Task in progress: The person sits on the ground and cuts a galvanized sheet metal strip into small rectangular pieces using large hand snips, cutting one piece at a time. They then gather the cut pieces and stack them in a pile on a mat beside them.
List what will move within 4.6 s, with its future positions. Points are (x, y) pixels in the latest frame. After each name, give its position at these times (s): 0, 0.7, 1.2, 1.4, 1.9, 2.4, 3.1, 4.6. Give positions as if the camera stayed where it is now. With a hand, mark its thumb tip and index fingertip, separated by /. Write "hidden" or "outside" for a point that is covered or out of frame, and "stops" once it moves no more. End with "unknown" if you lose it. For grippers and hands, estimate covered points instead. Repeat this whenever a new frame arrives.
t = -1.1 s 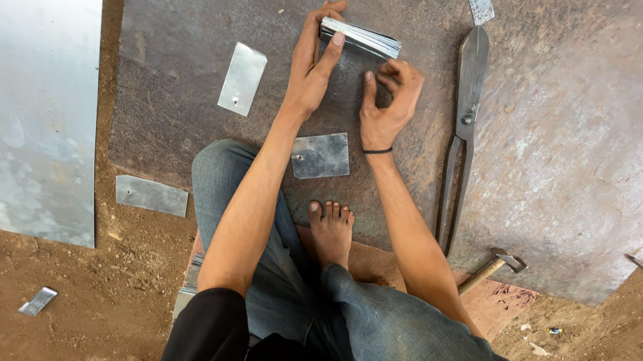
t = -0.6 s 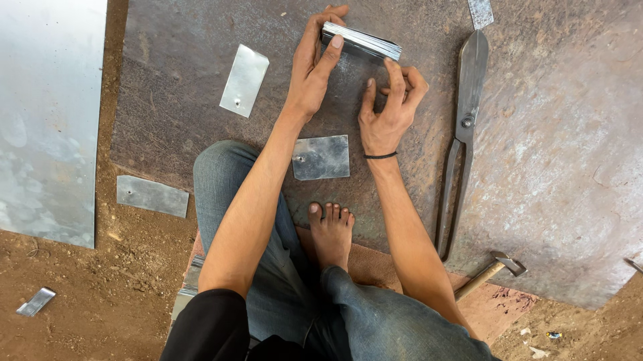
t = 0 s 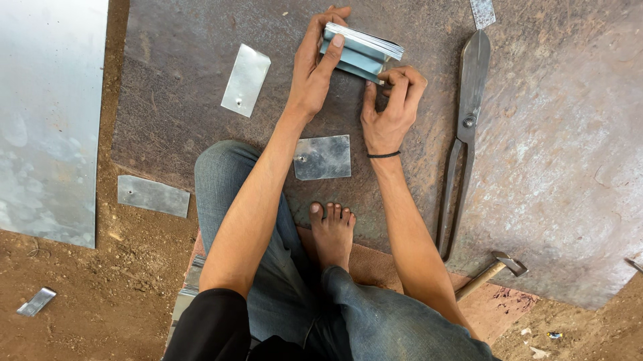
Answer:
stack of galvanized metal rectangles: (362, 46) (329, 24) (100, 266) (174, 356) outside (188, 325) outside outside
small galvanized metal rectangle: (359, 70) (380, 100) (401, 54) (414, 18) (261, 194) (230, 276) (215, 274) hidden
left hand: (341, 41)/(346, 22) (309, 7)/(304, 5) (101, 238)/(120, 242) (170, 329)/(169, 321) (192, 311)/(191, 306) (188, 279)/(185, 264) (197, 320)/(184, 326) (234, 289)/(180, 314)
right hand: (372, 84)/(384, 72) (407, 103)/(405, 98) (422, 72)/(424, 63) (442, 29)/(444, 15) (250, 182)/(241, 174) (223, 265)/(212, 260) (196, 259)/(184, 269) (179, 301)/(153, 306)

